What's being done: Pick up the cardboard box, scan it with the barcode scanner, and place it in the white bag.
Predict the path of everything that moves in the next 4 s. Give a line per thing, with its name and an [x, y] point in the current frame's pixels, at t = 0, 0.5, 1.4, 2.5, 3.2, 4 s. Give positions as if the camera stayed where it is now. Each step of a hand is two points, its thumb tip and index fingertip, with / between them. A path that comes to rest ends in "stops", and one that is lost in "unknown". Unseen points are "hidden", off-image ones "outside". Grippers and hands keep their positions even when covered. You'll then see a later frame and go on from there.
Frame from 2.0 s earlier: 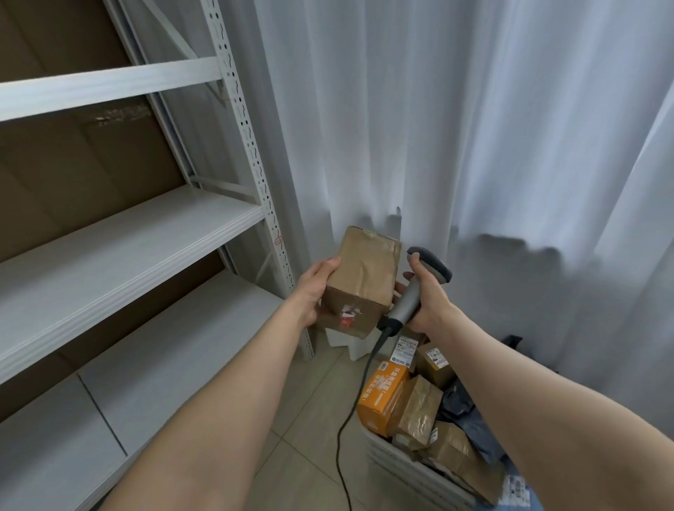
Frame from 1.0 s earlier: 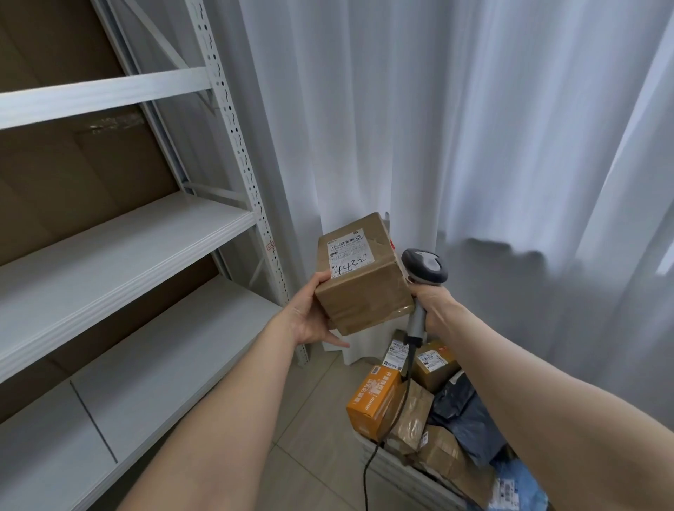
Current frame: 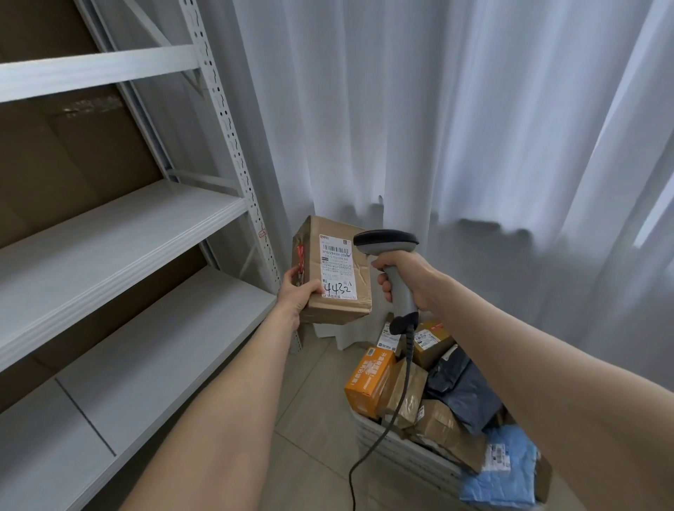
brown cardboard box labeled 4432: [332, 270] [279, 298] outside outside outside outside
corded barcode scanner: [394, 270] [352, 289] [141, 483] outside outside outside
left hand: [325, 288]/[303, 266] [271, 284]/[273, 298] outside outside outside outside
right hand: [372, 267]/[374, 272] [329, 281]/[336, 284] [95, 502]/[120, 482] outside outside outside

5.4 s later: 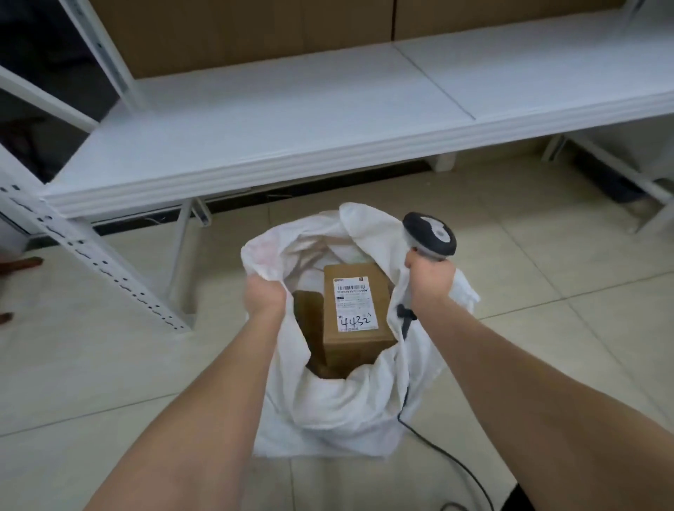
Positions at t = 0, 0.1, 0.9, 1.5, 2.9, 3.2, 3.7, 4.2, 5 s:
brown cardboard box labeled 4432: [357, 314] [357, 314] [358, 296] [360, 298] [406, 279] [406, 279] hidden hidden hidden
corded barcode scanner: [424, 256] [428, 263] [384, 233] [388, 296] [489, 216] outside hidden hidden hidden
white woven bag: [348, 337] [353, 329] [346, 322] [346, 322] [346, 322] [346, 322] [346, 322] [346, 322] hidden
left hand: [272, 287]/[264, 284] [258, 273]/[256, 269] [332, 285]/[340, 271] [349, 296]/[337, 276] [388, 223]/[388, 233] outside/[544, 36] unknown
right hand: [406, 262]/[409, 265] [415, 264]/[417, 268] [383, 245]/[387, 248] [374, 296]/[383, 297] [458, 227]/[468, 223] outside unknown

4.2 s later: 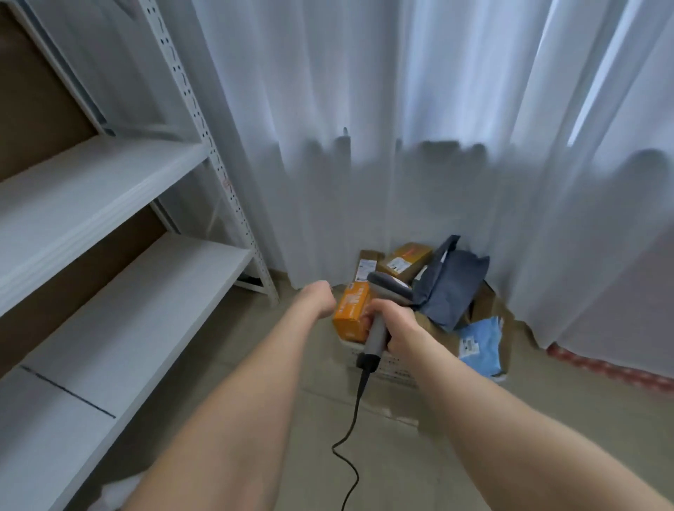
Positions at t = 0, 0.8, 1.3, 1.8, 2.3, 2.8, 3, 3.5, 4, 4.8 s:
corded barcode scanner: [382, 311] [439, 239] [424, 260] [434, 251] [462, 208] [473, 192] [468, 185] [445, 196] [436, 206] [436, 193]
cardboard box with yellow tape: [405, 262] [405, 262] [407, 261] [405, 247] [413, 214] [411, 209] [403, 219] [388, 220] [387, 219] [379, 211]
left hand: [325, 298]/[327, 294] [404, 245]/[396, 236] [406, 276]/[385, 252] [402, 252]/[385, 236] [403, 194]/[391, 190] [405, 194]/[391, 189] [409, 194]/[391, 191] [374, 183]/[368, 191] [369, 191]/[370, 191] [352, 218]/[354, 201]
right hand: [365, 312]/[368, 313] [429, 235]/[429, 237] [414, 258]/[417, 261] [424, 246]/[427, 252] [450, 196]/[462, 211] [459, 176]/[460, 183] [450, 173]/[450, 178] [426, 189]/[430, 191] [416, 197]/[418, 204] [418, 180]/[418, 189]

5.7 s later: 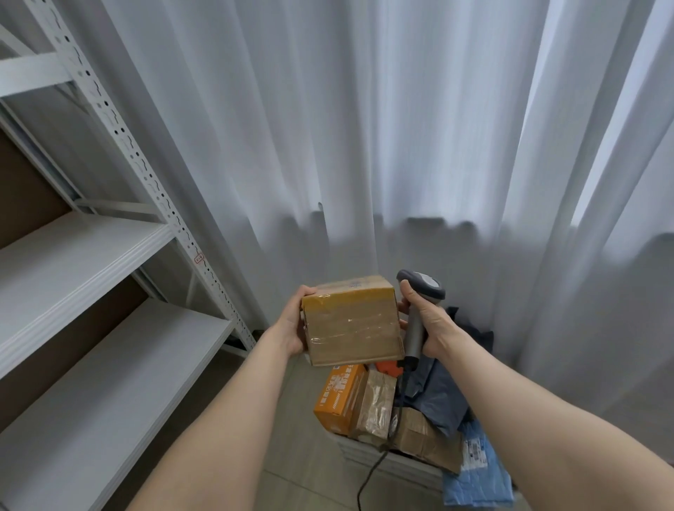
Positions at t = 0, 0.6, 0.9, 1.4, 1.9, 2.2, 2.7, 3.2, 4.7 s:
corded barcode scanner: [417, 310] [410, 309] [407, 314] [415, 323] [418, 331] [443, 337] [427, 362] [420, 359] [338, 367]
cardboard box with yellow tape: [353, 321] [351, 311] [358, 326] [368, 327] [387, 315] [390, 337] [403, 373] [400, 366] [304, 348]
left hand: [319, 289]/[327, 307] [349, 296]/[315, 277] [339, 301]/[341, 300] [371, 323]/[345, 293] [390, 358]/[363, 294] [377, 377]/[371, 311] [392, 400]/[397, 351] [387, 393]/[369, 344] [290, 383]/[265, 314]
right hand: [397, 284]/[397, 299] [381, 293]/[388, 299] [379, 298]/[382, 305] [387, 314]/[394, 313] [396, 320]/[400, 321] [420, 324]/[426, 328] [412, 372]/[436, 365] [410, 366]/[429, 359] [319, 372]/[322, 373]

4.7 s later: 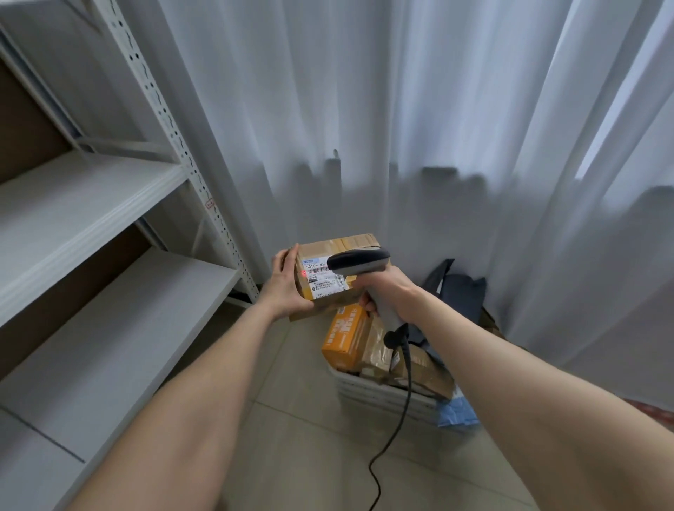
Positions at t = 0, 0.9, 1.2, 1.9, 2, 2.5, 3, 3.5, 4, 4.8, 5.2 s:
corded barcode scanner: [371, 282] [345, 282] [347, 280] [335, 279] [333, 280] [318, 311] [204, 475] outside outside outside outside
cardboard box with yellow tape: [332, 274] [297, 279] [297, 277] [287, 279] [283, 282] [254, 329] outside outside outside outside outside
left hand: [320, 303]/[295, 243] [290, 306]/[262, 246] [293, 305]/[264, 245] [283, 305]/[256, 247] [281, 306]/[255, 248] [248, 330]/[202, 293] outside outside outside outside outside
right hand: [354, 286]/[356, 287] [326, 286]/[329, 288] [328, 283]/[330, 284] [316, 281]/[319, 281] [313, 284]/[316, 284] [291, 312]/[298, 312] [169, 487]/[182, 481] outside outside outside outside

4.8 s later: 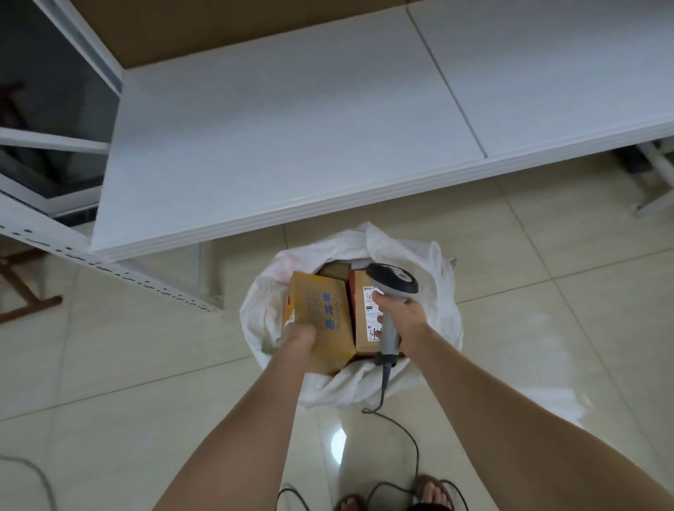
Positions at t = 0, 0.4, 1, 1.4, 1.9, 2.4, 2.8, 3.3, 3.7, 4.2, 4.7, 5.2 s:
corded barcode scanner: [391, 303] [531, 299] hidden hidden hidden outside outside outside outside outside hidden hidden
cardboard box with yellow tape: [319, 321] [314, 306] hidden hidden hidden hidden hidden hidden hidden hidden hidden hidden
left hand: [304, 331]/[303, 331] [416, 256]/[426, 259] unknown
right hand: [371, 297]/[380, 302] [485, 289]/[498, 296] unknown

